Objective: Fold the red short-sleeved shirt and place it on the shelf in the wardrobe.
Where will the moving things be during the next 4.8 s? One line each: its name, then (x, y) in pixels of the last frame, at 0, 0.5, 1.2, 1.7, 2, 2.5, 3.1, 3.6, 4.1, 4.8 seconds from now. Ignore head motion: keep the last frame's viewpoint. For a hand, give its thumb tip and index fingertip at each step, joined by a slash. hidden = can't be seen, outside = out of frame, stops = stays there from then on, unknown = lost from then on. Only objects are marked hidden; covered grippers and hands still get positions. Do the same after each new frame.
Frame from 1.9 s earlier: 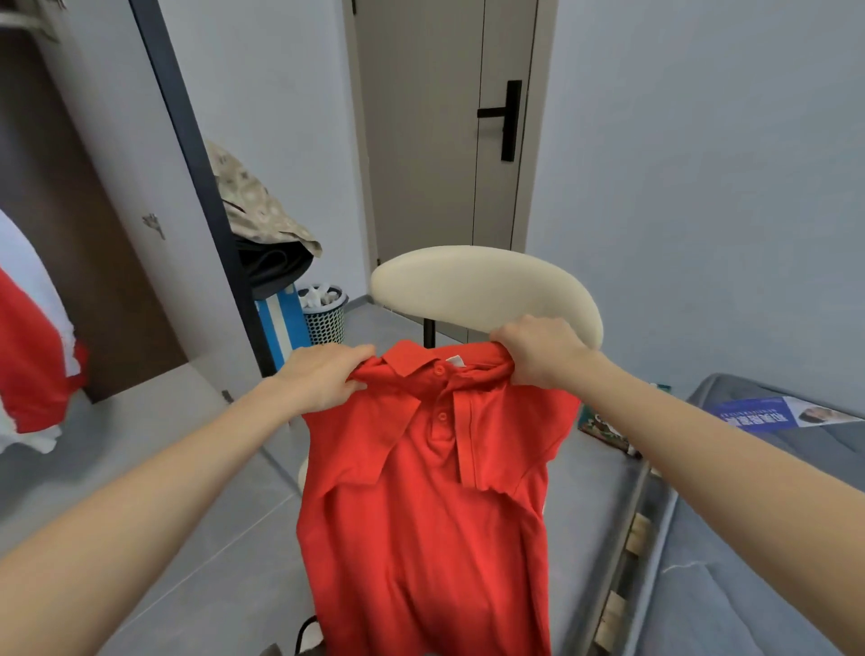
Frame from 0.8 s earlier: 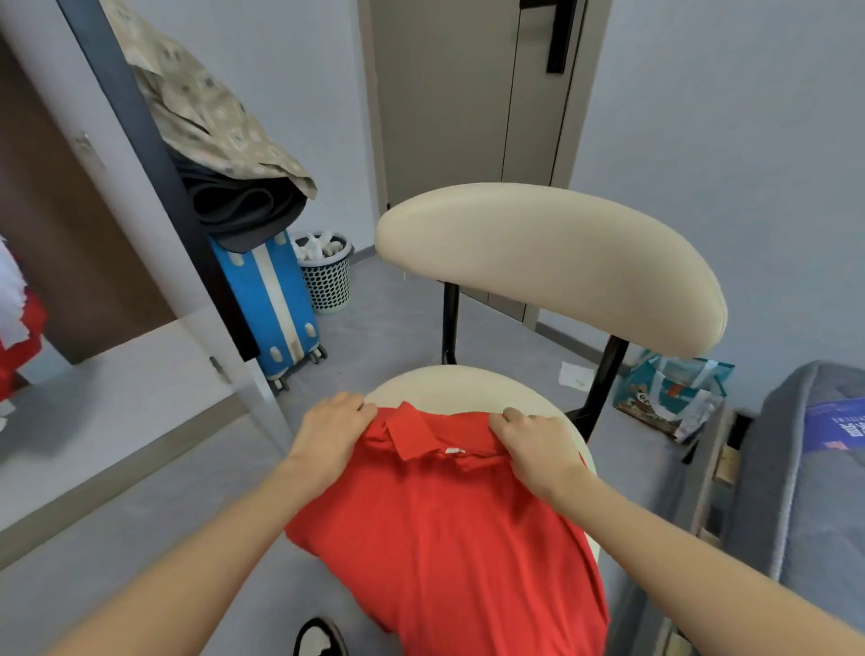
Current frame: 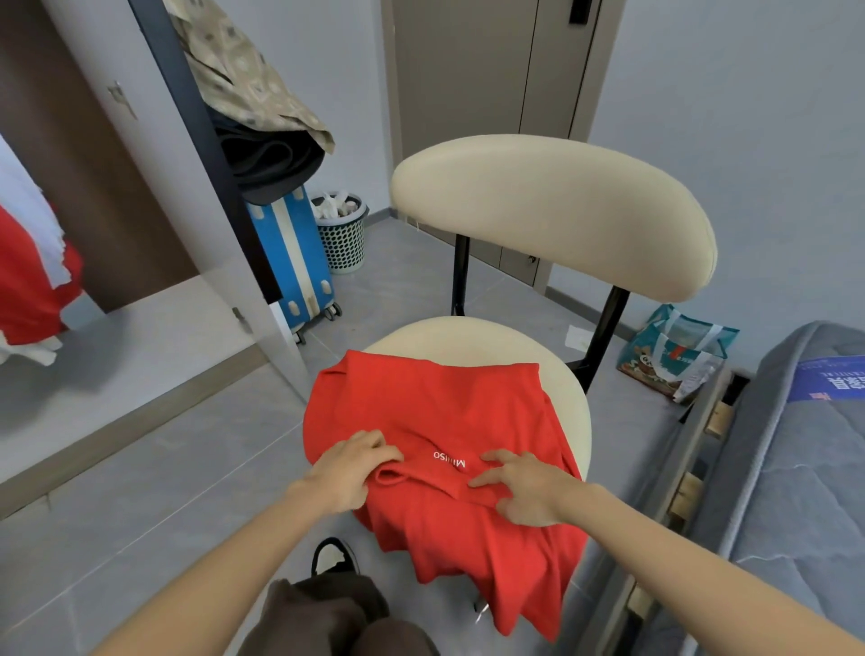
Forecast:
red short-sleeved polo shirt: (446, 460) (452, 457) (454, 438) (461, 390) (456, 394) (459, 391) (458, 396) (451, 398) (460, 458) (467, 468)
left hand: (364, 470)/(405, 453) (399, 383)/(405, 355) (369, 322)/(383, 315) (385, 357)/(404, 336) (376, 400)/(404, 360) (450, 380)/(443, 345) (437, 396)/(425, 368) (410, 444)/(414, 406) (485, 508)/(497, 477) (439, 427)/(428, 430)
right hand: (499, 499)/(466, 481) (498, 390)/(489, 370) (528, 334)/(524, 326) (544, 384)/(536, 358) (542, 436)/(525, 399) (484, 391)/(481, 364) (499, 403)/(515, 376) (463, 449)/(450, 426) (519, 446)/(497, 438) (490, 436)/(513, 440)

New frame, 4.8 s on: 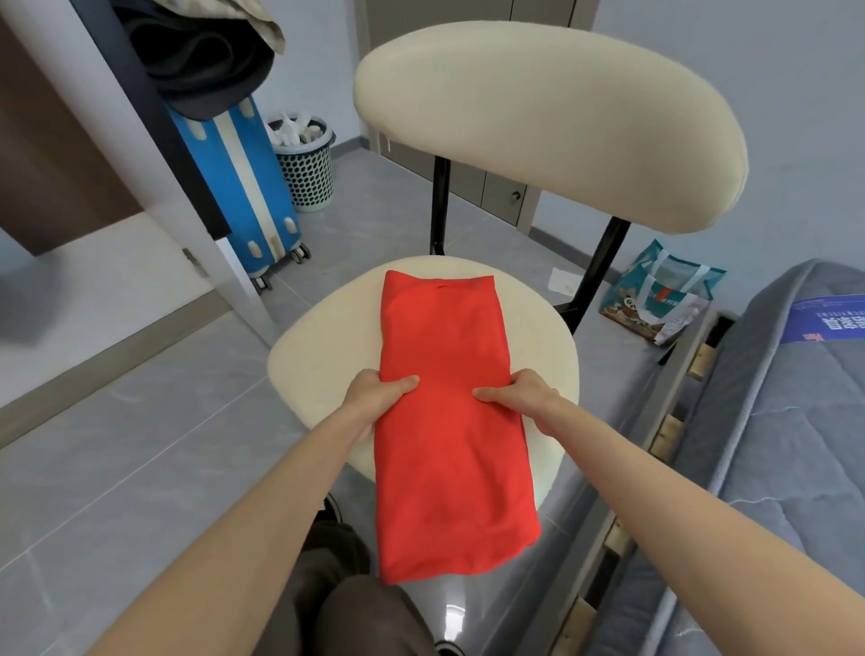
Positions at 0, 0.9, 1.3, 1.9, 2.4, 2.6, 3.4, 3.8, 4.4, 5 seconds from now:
red short-sleeved polo shirt: (449, 419) (492, 472) (501, 535) (468, 410) (470, 425) (454, 429) (72, 560) outside hidden hidden
left hand: (417, 378)/(405, 381) (405, 451)/(389, 391) (419, 409)/(407, 427) (411, 350)/(384, 359) (437, 365)/(412, 387) (413, 372)/(400, 388) outside outside unknown
right hand: (473, 386)/(498, 389) (584, 409)/(579, 389) (574, 402)/(564, 397) (518, 363)/(539, 367) (503, 381)/(526, 401) (492, 379)/(510, 394) (132, 471)/(211, 380) outside/(6, 212) unknown

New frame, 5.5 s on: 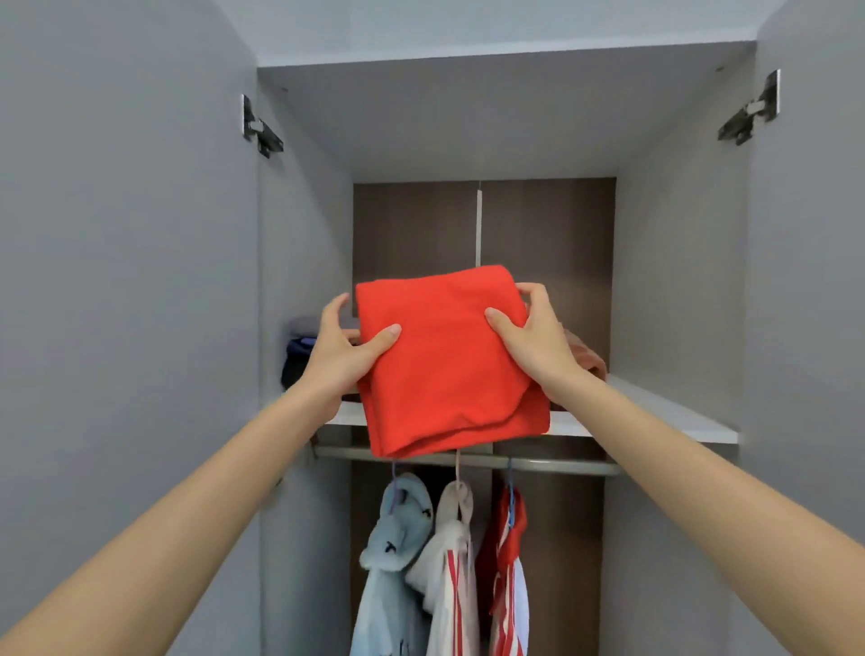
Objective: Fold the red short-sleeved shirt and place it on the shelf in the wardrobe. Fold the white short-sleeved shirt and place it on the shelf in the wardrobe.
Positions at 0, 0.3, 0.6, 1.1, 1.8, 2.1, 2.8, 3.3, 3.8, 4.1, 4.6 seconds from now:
red short-sleeved polo shirt: (446, 360) (406, 303) (380, 280) (362, 312) (369, 320) (361, 312) (361, 312) (361, 312) hidden hidden hidden
left hand: (400, 321)/(355, 292) (388, 301)/(360, 258) (370, 297)/(352, 262) (344, 309)/(331, 295) (334, 314)/(330, 301) (338, 296)/(333, 279) (386, 370)/(380, 339) (413, 610)/(421, 547) unknown
right hand: (487, 308)/(505, 290) (430, 258)/(429, 241) (388, 241)/(382, 224) (362, 294)/(356, 282) (353, 305)/(361, 301) (372, 282)/(370, 275) (443, 366)/(437, 357) (529, 623)/(520, 583) unknown

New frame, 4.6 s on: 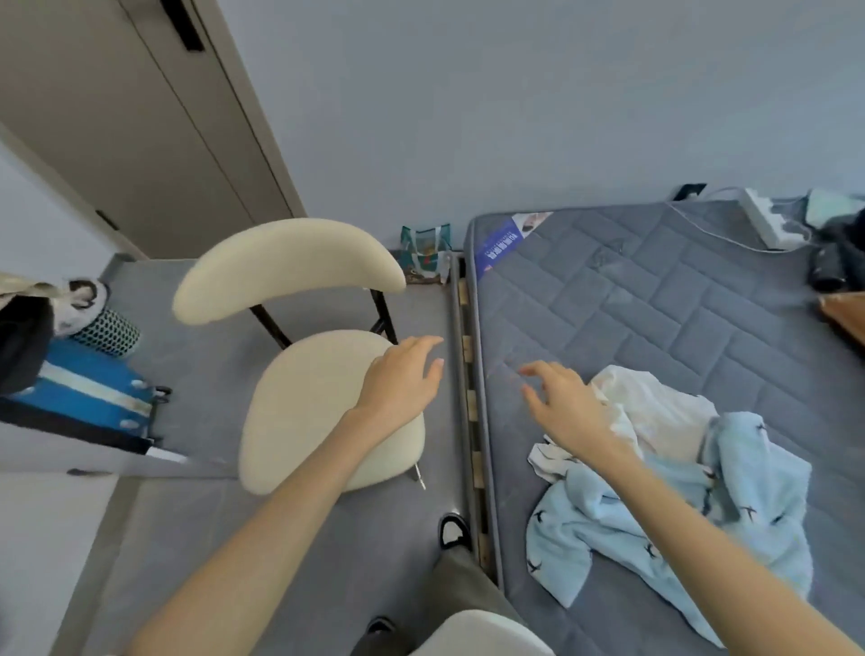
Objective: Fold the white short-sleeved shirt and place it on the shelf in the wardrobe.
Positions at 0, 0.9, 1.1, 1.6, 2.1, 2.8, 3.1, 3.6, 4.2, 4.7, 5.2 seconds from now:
white printed T-shirt: (646, 417) (628, 414) (630, 393) (526, 309) (230, 331) (60, 422) (95, 402) (162, 385) (104, 424) outside (30, 509)
left hand: (437, 355)/(439, 333) (518, 407)/(519, 397) (520, 390)/(522, 375) (490, 316)/(472, 260) (186, 206)/(202, 235) outside outside (88, 268)/(68, 218) outside/(29, 302) outside outside
right hand: (525, 385)/(522, 371) (602, 448)/(603, 453) (584, 404)/(580, 413) (535, 257)/(516, 260) (332, 184)/(319, 196) (77, 395)/(101, 381) (209, 330)/(217, 329) (23, 179)/outside (199, 333)/(140, 311) (29, 332)/(72, 329) (172, 435)/(122, 399)

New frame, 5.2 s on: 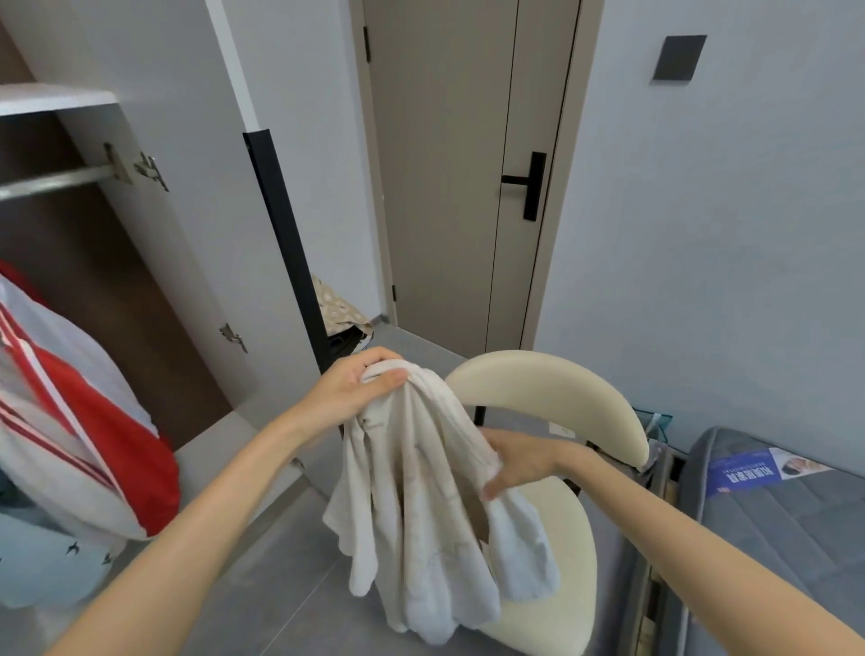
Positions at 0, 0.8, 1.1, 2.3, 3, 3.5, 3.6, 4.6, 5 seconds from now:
white printed T-shirt: (430, 500) (421, 476) (433, 476) (414, 512) (414, 479) (398, 371) (394, 349) (494, 531) (527, 565)
left hand: (407, 371)/(412, 372) (326, 370)/(323, 374) (324, 386)/(311, 397) (316, 439)/(310, 453) (298, 361)/(291, 372) (279, 260)/(274, 267) (278, 237)/(275, 243) (494, 556)/(484, 566) (573, 608)/(562, 614)
right hand: (478, 494)/(450, 444) (560, 368)/(558, 383) (534, 359)/(538, 372) (500, 352)/(504, 375) (506, 356)/(517, 350) (490, 244)/(469, 242) (493, 224)/(475, 221) (584, 506)/(575, 508) (634, 523)/(623, 523)

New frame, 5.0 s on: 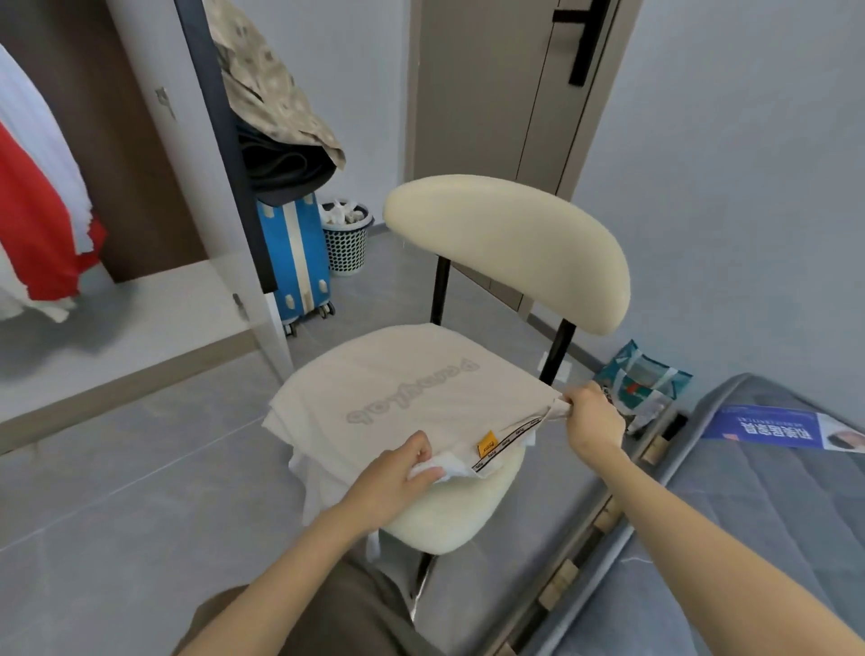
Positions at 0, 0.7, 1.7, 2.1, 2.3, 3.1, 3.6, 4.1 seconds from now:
white printed T-shirt: (406, 406) (421, 440) (400, 447) (400, 445) (400, 447) (409, 446) (412, 435) (390, 450)
left hand: (442, 465)/(422, 466) (384, 535)/(391, 521) (368, 545)/(381, 573) (369, 550)/(375, 550) (332, 540)/(332, 523) (402, 520)/(419, 513) (323, 496)/(314, 477) (229, 435)/(233, 435)
right hand: (580, 409)/(566, 409) (466, 533)/(457, 521) (443, 522)/(430, 524) (445, 507)/(436, 508) (447, 517)/(436, 519) (508, 501)/(495, 489) (424, 483)/(441, 475) (325, 510)/(319, 502)

